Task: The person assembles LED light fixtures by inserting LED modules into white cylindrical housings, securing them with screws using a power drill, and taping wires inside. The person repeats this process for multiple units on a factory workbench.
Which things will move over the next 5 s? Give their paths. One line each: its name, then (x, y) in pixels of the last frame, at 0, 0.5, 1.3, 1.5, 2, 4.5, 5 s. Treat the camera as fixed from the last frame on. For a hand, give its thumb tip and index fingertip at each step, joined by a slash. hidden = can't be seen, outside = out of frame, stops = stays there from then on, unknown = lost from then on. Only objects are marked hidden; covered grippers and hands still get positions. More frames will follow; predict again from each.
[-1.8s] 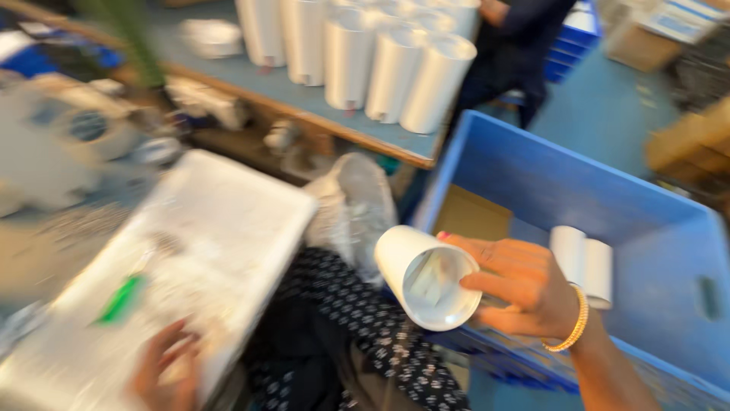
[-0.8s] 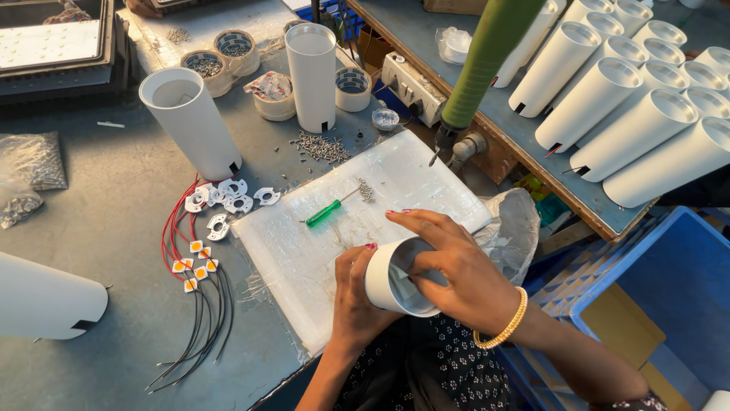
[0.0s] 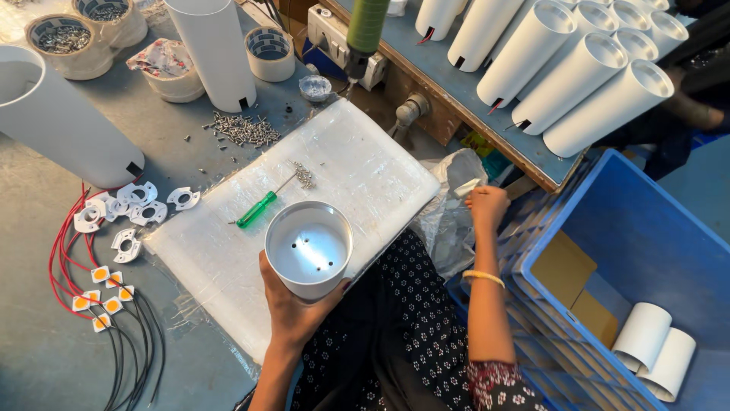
white cylindrical lamp housing: (309, 251) (322, 241) (325, 230) (334, 232) (329, 215) (315, 242) (315, 242)
LED chip with red and black wires: hidden hidden hidden hidden hidden (353, 270) (312, 236)
left hand: (346, 284)/(278, 243) (354, 276)/(291, 230) (333, 272)/(286, 214) (270, 268)/(246, 232) (151, 259)/(131, 272) unknown
right hand: (474, 184)/(469, 188) (471, 168)/(476, 180) (342, 288)/(336, 251) (324, 283)/(326, 252) (312, 271)/(322, 247) (446, 226)/(451, 216) (419, 178)/(426, 161)

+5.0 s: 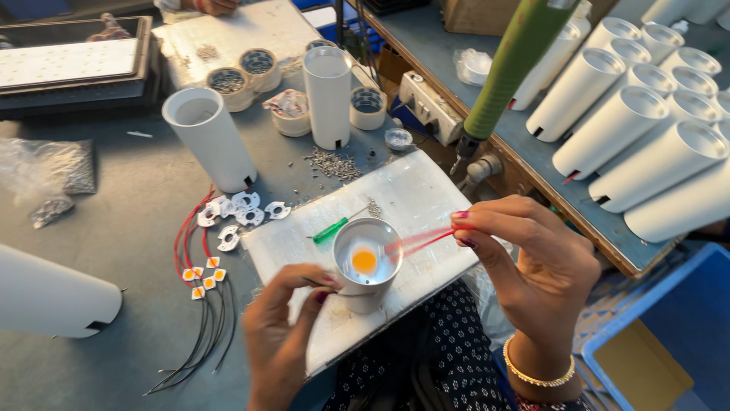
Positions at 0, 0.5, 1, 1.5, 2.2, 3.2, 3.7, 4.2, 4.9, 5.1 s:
white cylindrical lamp housing: (366, 266) (366, 266) (366, 266) (366, 266) (375, 287) (370, 309) stops
LED chip with red and black wires: (364, 261) (378, 336) (410, 328) (411, 347) (433, 347) (390, 373) (378, 387) (392, 382) (393, 379) (395, 374)
left hand: (324, 291)/(324, 280) (352, 301)/(354, 296) (357, 309)/(362, 309) (359, 312)/(364, 313) (366, 336)/(369, 335) (363, 320)/(360, 306) (358, 322)/(358, 307) (359, 330)/(359, 316) (358, 333)/(358, 320) (356, 341)/(352, 331)
right hand: (461, 231)/(468, 218) (386, 242)/(374, 229) (373, 249)/(364, 235) (380, 254)/(374, 240) (386, 274)/(374, 262) (367, 296)/(357, 285) stops

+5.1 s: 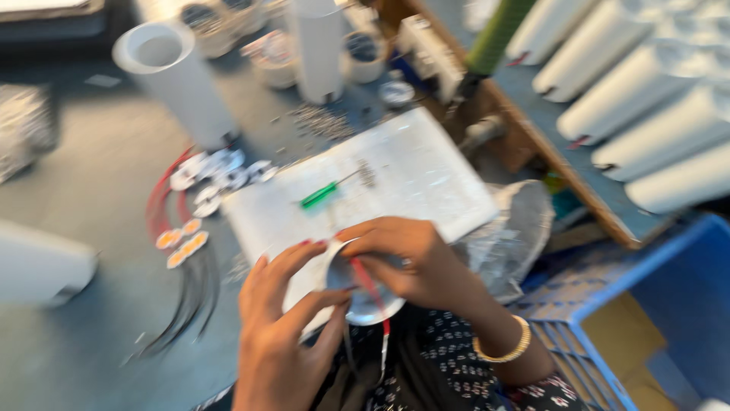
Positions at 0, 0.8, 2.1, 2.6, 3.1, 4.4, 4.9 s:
white cylindrical lamp housing: (363, 283) (339, 275) (339, 275) (339, 275) (339, 275) (339, 275) (341, 256)
LED chip with red and black wires: (384, 348) (340, 328) (391, 227) (382, 209) (367, 223) (365, 196) (355, 201)
left hand: (344, 313)/(339, 303) (308, 278)/(310, 269) (342, 244)/(345, 234) (351, 235)/(347, 231) (370, 250)/(344, 238) (356, 211)/(359, 194) (342, 140)/(342, 131)
right hand: (360, 266)/(348, 253) (353, 276)/(349, 268) (377, 207)/(371, 197) (384, 207)/(369, 199) (380, 212)/(376, 207) (385, 200)/(382, 192) unknown

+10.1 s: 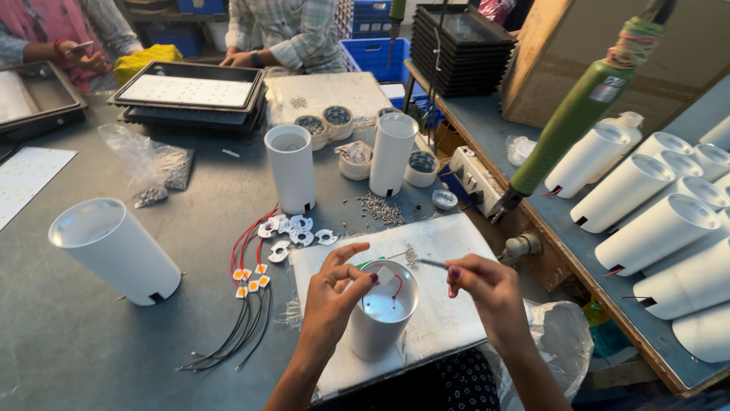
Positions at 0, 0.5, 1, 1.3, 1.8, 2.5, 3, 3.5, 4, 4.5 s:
LED chip with red and black wires: (384, 275) (384, 276) (389, 273) (387, 272) (382, 273) (373, 273) (333, 274) (318, 275) (355, 277) (380, 288)
small flat paste applicator: (435, 264) (402, 283) (400, 282) (400, 283) (400, 283) (472, 228) hidden hidden hidden hidden
left hand: (373, 280)/(373, 291) (365, 277)/(379, 287) (368, 274)/(380, 250) (369, 271)/(381, 261) (362, 272)/(375, 284) (359, 281)/(366, 277) (330, 266)/(334, 258) (319, 260)/(323, 256) (326, 287)/(334, 278) (361, 300)/(368, 293)
right hand: (458, 272)/(447, 268) (421, 305)/(420, 291) (427, 313)/(414, 293) (433, 316)/(417, 299) (434, 313)/(414, 292) (473, 232)/(471, 230) (447, 214)/(455, 214) (414, 285)/(431, 291) (391, 292)/(387, 286) (398, 290)/(396, 287)

